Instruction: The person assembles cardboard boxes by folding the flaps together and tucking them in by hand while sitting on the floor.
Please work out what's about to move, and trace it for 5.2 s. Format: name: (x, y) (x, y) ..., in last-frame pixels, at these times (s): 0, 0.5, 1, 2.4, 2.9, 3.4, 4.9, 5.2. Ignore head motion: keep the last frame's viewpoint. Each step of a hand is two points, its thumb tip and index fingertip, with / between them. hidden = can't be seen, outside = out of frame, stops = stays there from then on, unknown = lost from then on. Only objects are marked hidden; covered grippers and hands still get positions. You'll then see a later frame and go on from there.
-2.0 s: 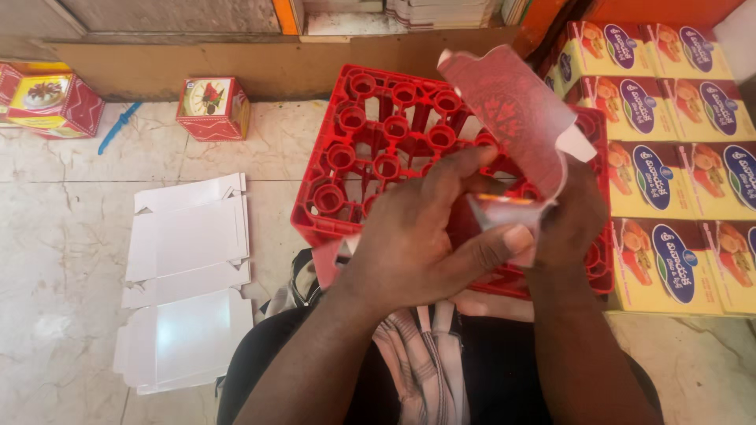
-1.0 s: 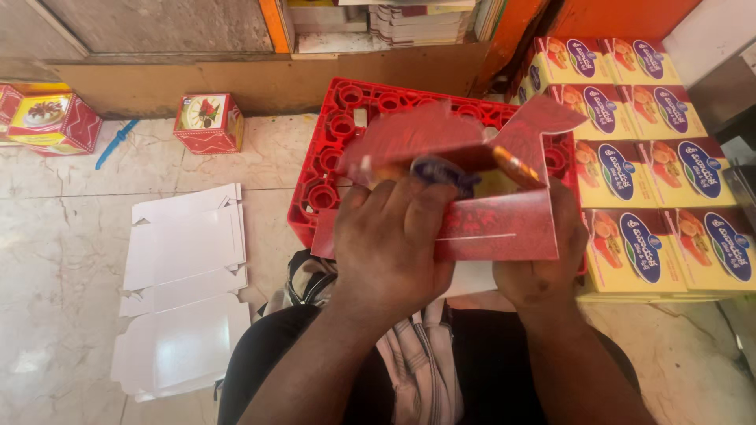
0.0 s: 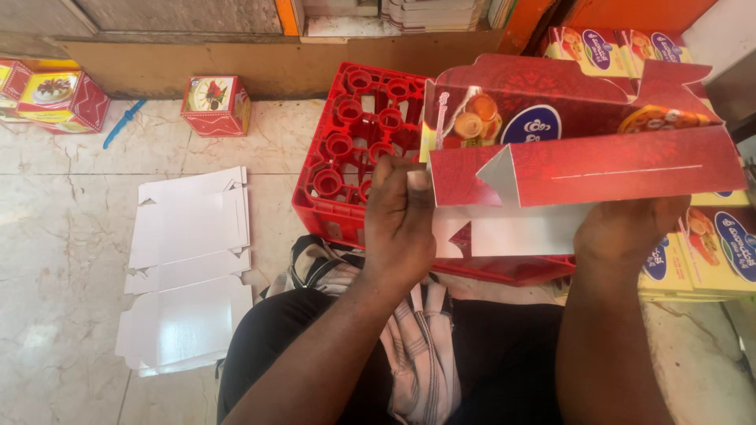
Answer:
yellow and maroon printed sweet box: (567, 159) (486, 187) (440, 151) (381, 134) (404, 125) (410, 125) (399, 219) (403, 228)
left hand: (422, 176)/(435, 172) (465, 211)/(482, 214) (462, 211)/(460, 202) (438, 177)/(430, 145) (450, 197)/(451, 168) (448, 191)/(444, 175) (397, 172)/(386, 138) (404, 182)/(417, 175)
right hand: (645, 160)/(642, 142) (536, 188)/(537, 160) (474, 273)/(450, 215) (520, 193)/(531, 185) (525, 194)/(539, 191) (512, 183)/(522, 183) (481, 195)/(469, 189) (482, 201)/(466, 192)

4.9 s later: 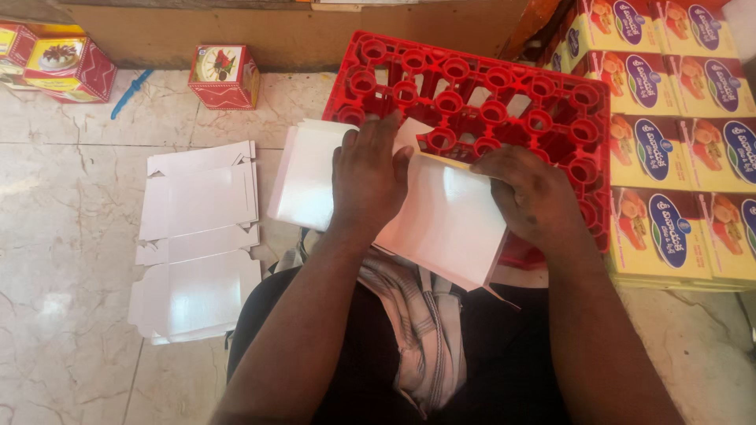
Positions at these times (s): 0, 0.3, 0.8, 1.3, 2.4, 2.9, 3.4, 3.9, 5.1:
yellow and maroon printed sweet box: (408, 201) (412, 211) (426, 218) (410, 189) (531, 86) (522, 94) (513, 95) (520, 93) (497, 150)
left hand: (407, 151)/(396, 114) (414, 162)/(429, 154) (418, 168)/(435, 162) (451, 173)/(454, 143) (484, 220)/(476, 148) (445, 171)/(439, 144) (440, 168)/(438, 151) (439, 175)/(435, 157) (436, 185)/(423, 121)
right hand: (496, 176)/(484, 170) (496, 183)/(481, 173) (494, 178)/(500, 165) (488, 169)/(495, 162) (545, 139)/(559, 102) (504, 151)/(546, 119) (487, 157)/(549, 122) (486, 167)/(563, 132) (562, 168)/(542, 117)

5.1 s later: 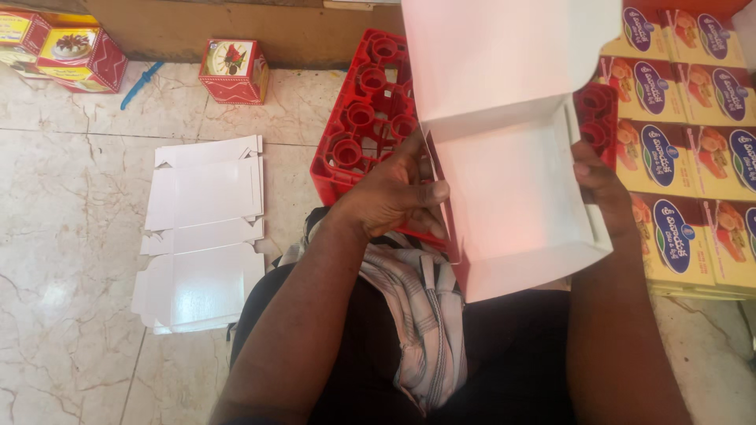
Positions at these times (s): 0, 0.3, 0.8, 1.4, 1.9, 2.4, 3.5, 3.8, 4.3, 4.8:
yellow and maroon printed sweet box: (510, 153) (455, 104) (422, 96) (449, 104) (465, 111) (444, 122) (486, 97) (479, 100) (464, 105) (484, 139)
left hand: (449, 184)/(437, 122) (433, 143)/(408, 106) (405, 125)/(384, 115) (435, 146)/(394, 103) (449, 161)/(414, 114) (417, 127)/(384, 132) (460, 168)/(459, 118) (449, 170)/(467, 127) (471, 175)/(442, 124) (462, 175)/(444, 143)
right hand: (574, 173)/(555, 122) (607, 127)/(608, 114) (489, 172)/(487, 167) (485, 166)/(499, 166) (476, 177)/(482, 172) (480, 181)/(494, 177) (500, 157)/(562, 105) (489, 163)/(547, 111) (465, 171)/(501, 143) (541, 153)/(559, 143)

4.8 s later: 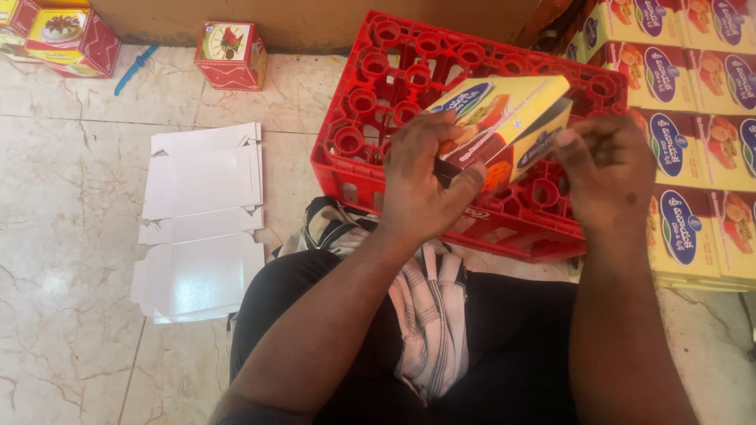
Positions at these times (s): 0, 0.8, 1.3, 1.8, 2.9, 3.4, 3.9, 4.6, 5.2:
yellow and maroon printed sweet box: (496, 128) (482, 117) (476, 117) (474, 115) (477, 163) (486, 165) (505, 144) (475, 128) (470, 118)
left hand: (473, 165)/(454, 131) (463, 164)/(468, 151) (466, 170)/(459, 159) (459, 163)/(450, 151) (477, 141)/(446, 86) (477, 148)/(450, 89) (465, 144)/(465, 126) (445, 170)/(441, 119) (437, 149)/(438, 119)
right hand: (553, 142)/(571, 133) (529, 157)/(532, 127) (530, 151)/(525, 130) (512, 162)/(517, 132) (479, 206)/(525, 127) (501, 201)/(538, 124) (535, 169)/(564, 110) (506, 167)/(505, 137) (489, 163)/(498, 134)

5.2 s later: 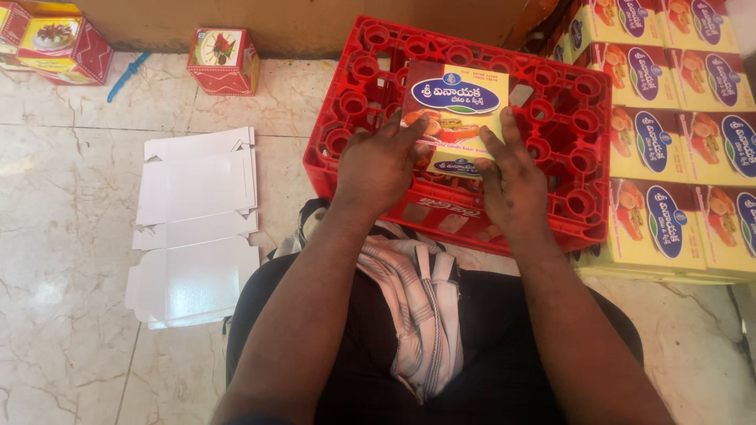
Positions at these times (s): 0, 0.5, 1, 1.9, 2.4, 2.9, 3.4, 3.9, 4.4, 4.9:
yellow and maroon printed sweet box: (456, 116) (467, 108) (476, 110) outside (730, 12) (719, 4) outside stops
flat white cardboard box blank: (195, 226) (195, 226) (195, 226) (195, 226) (195, 226) (195, 226) (195, 226) (195, 226) (286, 188) (244, 185)
left hand: (425, 148)/(425, 118) (431, 148)/(418, 114) (434, 156)/(410, 121) (445, 165)/(420, 154) (439, 173)/(423, 153) (440, 165)/(428, 143) (437, 168)/(420, 151) (328, 188)/(317, 174) (258, 288)/(243, 254) (223, 271)/(220, 259)
right hand: (477, 161)/(485, 132) (478, 167)/(530, 110) (482, 166)/(511, 121) (728, 59)/outside (703, 44)/(728, 26) (671, 54)/(734, 23) (650, 39)/(669, 28) (383, 188)/(379, 170) (295, 270)/(298, 251) (260, 252)/(257, 231)

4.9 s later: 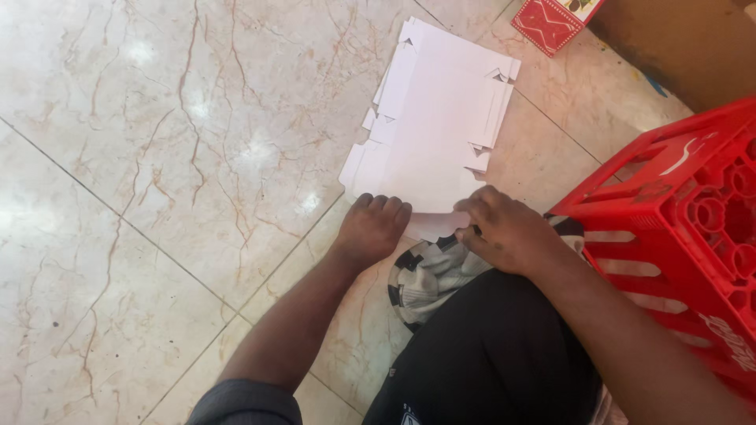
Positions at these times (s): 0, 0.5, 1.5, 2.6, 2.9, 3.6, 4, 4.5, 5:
flat white cardboard box blank: (435, 136) (409, 130) outside outside outside outside outside outside outside
left hand: (401, 224)/(403, 210) (415, 224)/(419, 211) outside outside outside outside outside (741, 328)/outside outside
right hand: (458, 235)/(459, 207) (481, 211)/(478, 185) outside outside outside (721, 364)/outside (731, 356)/outside outside (740, 357)/outside

